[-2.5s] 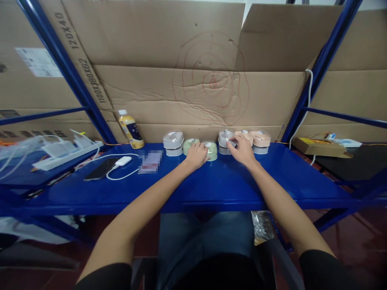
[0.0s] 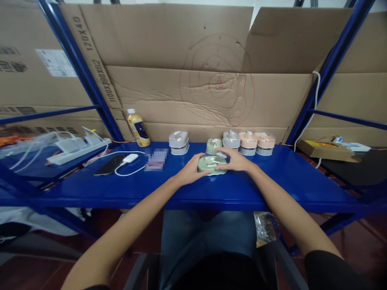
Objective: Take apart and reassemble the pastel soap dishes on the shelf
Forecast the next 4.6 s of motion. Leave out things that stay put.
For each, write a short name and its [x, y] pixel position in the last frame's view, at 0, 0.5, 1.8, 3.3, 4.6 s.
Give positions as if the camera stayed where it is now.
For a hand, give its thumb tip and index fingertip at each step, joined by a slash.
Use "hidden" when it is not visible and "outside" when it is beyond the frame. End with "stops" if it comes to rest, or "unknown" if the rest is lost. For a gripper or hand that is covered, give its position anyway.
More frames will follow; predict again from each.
green soap dish: [212, 164] [211, 166] [213, 135] stops
grey soap dish: [178, 139] [178, 139] [178, 139] [216, 158] [205, 152]
left hand: [211, 172]/[207, 154] [210, 178]/[210, 156] [217, 140]/[204, 133] [213, 170]/[215, 151] [203, 159]/[204, 154]
right hand: [216, 169]/[214, 150] [213, 176]/[206, 157] [260, 129]/[252, 135] [218, 170]/[216, 144] [232, 144]/[230, 141]

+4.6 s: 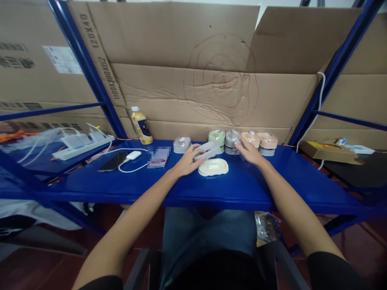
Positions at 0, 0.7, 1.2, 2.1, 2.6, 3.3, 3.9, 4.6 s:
grey soap dish: [208, 151] [216, 162] [215, 162] [198, 149] [200, 145] stops
grey soap dish: [182, 144] [182, 144] [182, 144] [182, 144] [180, 144] [207, 164] [215, 165] [216, 163]
left hand: [205, 158]/[206, 153] [216, 176]/[211, 144] [217, 175]/[212, 146] [206, 154]/[193, 151] [203, 150]/[193, 140] [206, 182]/[206, 167] [212, 174]/[214, 162] [211, 170]/[213, 161]
right hand: [234, 143]/[233, 140] [216, 174]/[208, 153] unknown

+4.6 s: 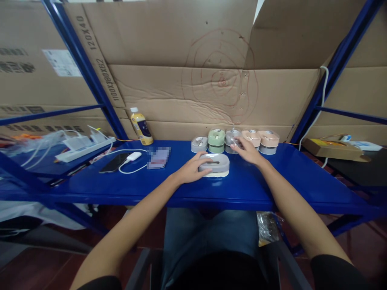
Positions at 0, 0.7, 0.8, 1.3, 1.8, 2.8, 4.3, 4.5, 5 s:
grey soap dish: [215, 164] [211, 165] [211, 165] [209, 165] [202, 166] [202, 165] [201, 169] [201, 170] [184, 165]
left hand: [210, 170]/[213, 160] [215, 178]/[212, 154] [214, 179]/[212, 154] [209, 180]/[206, 155] [200, 175]/[198, 159] [200, 172]/[199, 157] [197, 180]/[197, 164] [196, 181]/[197, 166] [186, 173]/[182, 164]
right hand: [229, 147]/[230, 139] [212, 179]/[206, 156] [212, 178]/[206, 156] [210, 177]/[208, 152] [205, 175]/[203, 151] [209, 175]/[206, 153] [209, 181]/[204, 155] [209, 184]/[203, 155] [207, 164]/[205, 153]

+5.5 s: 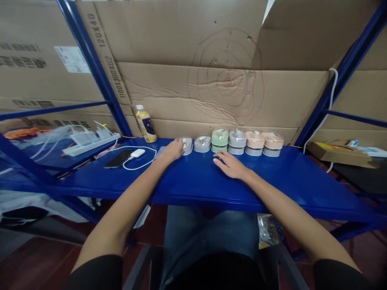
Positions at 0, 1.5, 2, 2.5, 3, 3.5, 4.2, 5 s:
peach soap dish: [273, 140] [271, 139] [252, 125] [217, 162] [221, 164] [215, 153] [220, 164] [219, 164]
left hand: [183, 151]/[182, 144] [208, 154]/[201, 163] [211, 152]/[207, 152] [215, 174]/[214, 149] [219, 178]/[217, 147] [213, 161]/[213, 155] [218, 174]/[220, 159] [221, 179]/[217, 147]
right hand: [214, 160]/[211, 158] [266, 142]/[277, 136] [258, 134]/[264, 124] [226, 170]/[220, 151] [221, 166]/[219, 149] [236, 151]/[238, 146] [230, 157]/[228, 143] [217, 175]/[213, 155]

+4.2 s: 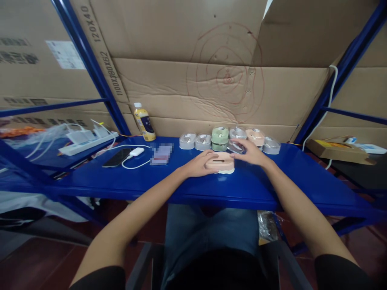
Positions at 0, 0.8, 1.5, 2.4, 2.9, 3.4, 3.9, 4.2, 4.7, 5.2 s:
peach soap dish: [220, 162] [220, 162] [218, 161] [269, 149] [285, 146] stops
grey soap dish: [271, 146] [271, 146] [271, 146] [271, 146] [271, 146] [273, 147] [241, 155] [217, 162] [215, 162] [215, 157]
left hand: [218, 172]/[220, 157] [222, 177]/[217, 145] [215, 172]/[211, 145] [214, 167]/[212, 154] [214, 168]/[212, 155] [214, 168]/[212, 155] [216, 173]/[214, 153] [215, 177]/[216, 147] [215, 168]/[215, 164] [213, 165]/[212, 158]
right hand: [230, 155]/[228, 141] [217, 173]/[212, 153] [222, 172]/[216, 151] unknown

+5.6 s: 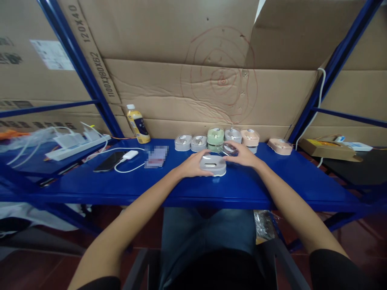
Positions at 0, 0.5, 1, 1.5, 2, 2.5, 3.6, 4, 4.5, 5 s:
grey soap dish: [212, 164] [216, 165] [217, 167] [218, 169] [218, 168] [251, 175] hidden hidden [264, 146] [264, 146]
peach soap dish: [250, 136] [250, 136] [250, 136] [250, 136] [250, 136] [250, 136] [249, 136] [252, 136] [216, 160] [213, 163]
left hand: [214, 176]/[212, 152] [219, 179]/[212, 146] [219, 182]/[214, 148] [220, 186]/[216, 149] [218, 183]/[214, 149] [217, 179]/[216, 155] [217, 176]/[217, 158] [217, 176]/[217, 161] [209, 169]/[206, 144] [214, 177]/[213, 150]
right hand: [223, 159]/[222, 144] [214, 176]/[205, 156] [212, 178]/[206, 157] [212, 179]/[208, 158] [215, 179]/[210, 157] [252, 190]/[251, 165] [247, 144]/[257, 134] [249, 139]/[257, 132] [225, 163]/[218, 149] [211, 177]/[209, 152]

